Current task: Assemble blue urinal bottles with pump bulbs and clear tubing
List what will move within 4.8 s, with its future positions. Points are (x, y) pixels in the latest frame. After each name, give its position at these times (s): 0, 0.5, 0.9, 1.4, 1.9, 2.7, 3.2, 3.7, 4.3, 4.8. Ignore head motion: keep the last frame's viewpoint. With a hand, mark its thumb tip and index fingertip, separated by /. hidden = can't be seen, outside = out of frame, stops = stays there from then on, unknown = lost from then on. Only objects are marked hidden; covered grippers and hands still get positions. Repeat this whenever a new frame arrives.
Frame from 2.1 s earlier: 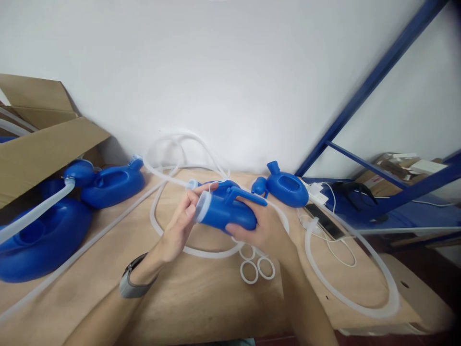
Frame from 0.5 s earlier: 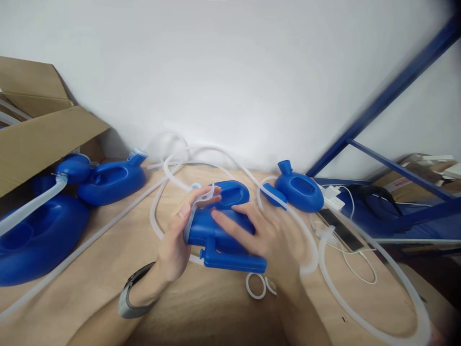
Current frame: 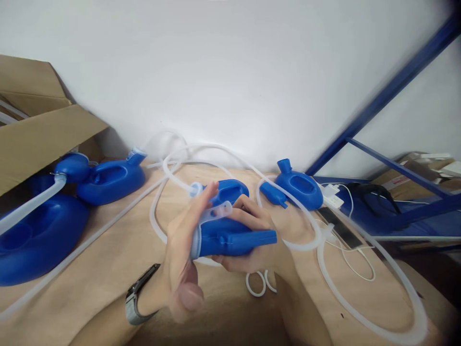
blue handled urinal bulb: (227, 238) (229, 213) (221, 213) (219, 211) (225, 219) (233, 218) (213, 201) (211, 191) (210, 182) (214, 185)
translucent cap with strap: (197, 238) (225, 222) (202, 196) (202, 191) (219, 212) (215, 213) (188, 200) hidden hidden hidden
blue oval urinal bottle: (231, 191) (231, 191) (231, 191) (231, 191) (231, 191) (231, 191) (231, 191) (231, 191) (231, 207) (233, 211)
clear corrugated tube: (223, 148) (226, 149) (225, 148) (220, 146) (223, 148) (227, 149) (228, 149) (237, 162) (245, 174) (245, 174)
left hand: (191, 293)/(215, 186) (225, 221)/(231, 213) (205, 200)/(208, 207) (195, 184)/(203, 197) (215, 202)/(212, 219) (226, 212)/(231, 207) (212, 209)/(206, 178) unknown
right hand: (214, 256)/(213, 213) (214, 232)/(216, 198) (208, 232)/(223, 190) (207, 230)/(227, 185) (224, 219)/(223, 209) (236, 219)/(243, 218) (232, 207)/(234, 190) (232, 196)/(238, 177) (223, 201)/(232, 182) (224, 199)/(229, 184)

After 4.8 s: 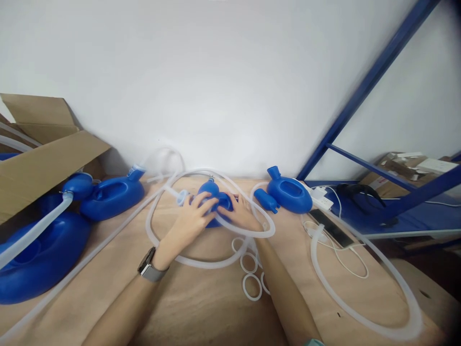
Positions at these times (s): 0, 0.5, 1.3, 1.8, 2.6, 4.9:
blue handled urinal bulb: (207, 193) (192, 183) (212, 190) (181, 196) (142, 180) (145, 167)
translucent cap with strap: hidden (174, 190) hidden hidden (125, 177) (130, 167)
blue oval urinal bottle: (218, 210) (214, 211) (208, 212) (186, 212) (154, 202) (158, 185)
clear corrugated tube: (234, 182) (244, 180) (239, 143) (238, 182) (199, 212) (199, 201)
clear corrugated tube: (206, 265) (206, 265) (206, 265) (206, 265) (206, 265) outside
left hand: (207, 211)/(216, 214) (186, 197)/(194, 201) (215, 217)/(226, 211) (201, 219)/(187, 204) (150, 206)/(152, 192) (159, 198)/(139, 181)

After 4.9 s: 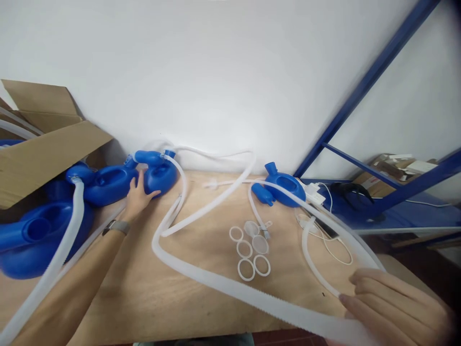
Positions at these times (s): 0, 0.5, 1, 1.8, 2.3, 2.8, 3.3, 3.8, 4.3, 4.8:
clear corrugated tube: (267, 304) (234, 284) (233, 274) (225, 306) (229, 337) (237, 317) (249, 267) (244, 258) (244, 255) (248, 254)
blue handled urinal bulb: (263, 194) (263, 194) (263, 194) (263, 194) (258, 191) (280, 175) (294, 169) (279, 171) (273, 179) (272, 179)
left hand: (161, 189)/(141, 172) (115, 206)/(123, 197) (161, 275)/(164, 264) (139, 282)/(141, 275) (157, 272)/(156, 267) (215, 225)/(220, 216) (240, 193)/(243, 190) (240, 194)/(241, 190) (234, 194)/(230, 196) (236, 198)/(229, 206)
right hand: (334, 325)/(333, 307) (251, 287)/(257, 272) (265, 252)/(265, 253) (275, 225)/(274, 228) (254, 193)/(263, 189) (280, 178)/(276, 170) (297, 173)/(286, 164) (285, 183)/(279, 162) (282, 186)/(285, 174) (281, 203)/(296, 181)

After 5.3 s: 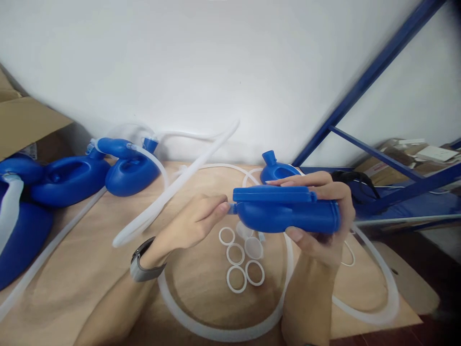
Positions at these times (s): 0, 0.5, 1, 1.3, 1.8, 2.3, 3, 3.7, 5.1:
clear corrugated tube: (230, 335) (267, 331) (262, 332) (273, 330) (277, 329) (281, 324) (272, 322) (273, 326) (268, 326)
blue handled urinal bulb: (287, 210) (283, 224) (282, 206) (278, 192) (276, 192) (280, 189) (280, 196) (280, 200) (297, 182)
left hand: (230, 202)/(217, 221) (244, 228)/(227, 232) (242, 212)/(244, 230) (228, 210)/(242, 200) (239, 209)/(240, 205) (234, 205)/(239, 198) (238, 215)/(236, 213) (233, 210)/(234, 212) (227, 187)/(237, 190)
right hand: (282, 225)/(307, 196) (290, 239)/(302, 215) (295, 209)/(299, 185) (287, 183)/(291, 174) (280, 183)/(286, 173) (288, 175)/(288, 173) (284, 189)/(288, 179) (278, 194)/(287, 183) (314, 179)/(316, 172)

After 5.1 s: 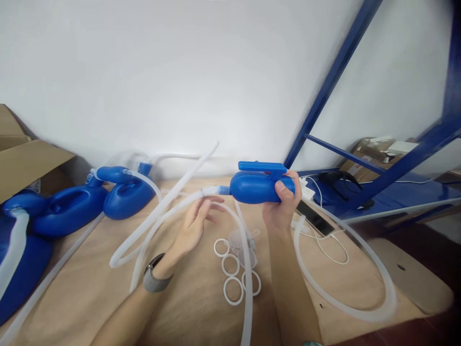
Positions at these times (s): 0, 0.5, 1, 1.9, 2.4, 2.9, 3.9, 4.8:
clear corrugated tube: (248, 317) (248, 318) (248, 318) (250, 320) (251, 321) (248, 322) (243, 316) (248, 336)
blue handled urinal bulb: (260, 186) (260, 187) (256, 188) (249, 196) (248, 197) (247, 204) (245, 200) (195, 203)
left hand: (209, 198)/(220, 200) (213, 205)/(218, 192) (201, 203)/(218, 214) (221, 211)/(213, 228) (225, 210)/(212, 227) (225, 209)/(213, 226) (217, 217)/(224, 212) (194, 219)/(190, 192)
right hand: (275, 183)/(278, 177) (275, 182)/(277, 176) (269, 183)/(272, 176) (257, 189)/(260, 179) (257, 192)/(258, 182) (256, 203)/(255, 192) (252, 195)/(252, 185) (219, 210)/(215, 183)

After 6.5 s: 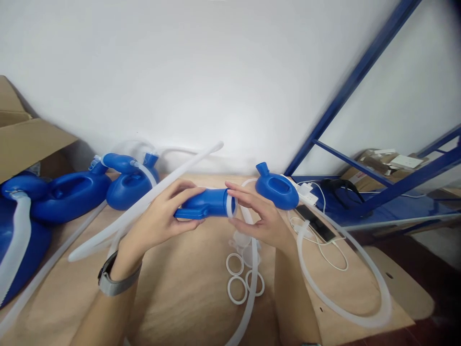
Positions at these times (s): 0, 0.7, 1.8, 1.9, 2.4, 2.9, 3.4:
blue handled urinal bulb: (205, 204) (202, 209) (203, 211) (204, 211) (204, 213) (207, 211) (211, 211)
left hand: (201, 216)/(206, 190) (199, 220)/(207, 194) (203, 225)/(208, 197) (202, 224)/(207, 197) (205, 226)/(210, 198) (206, 222)/(210, 198) (209, 220)/(217, 197)
right hand: (231, 217)/(223, 191) (232, 220)/(223, 197) (234, 221)/(224, 195) (235, 220)/(226, 195) (233, 221)/(222, 199) (232, 221)/(224, 197) (239, 229)/(230, 194)

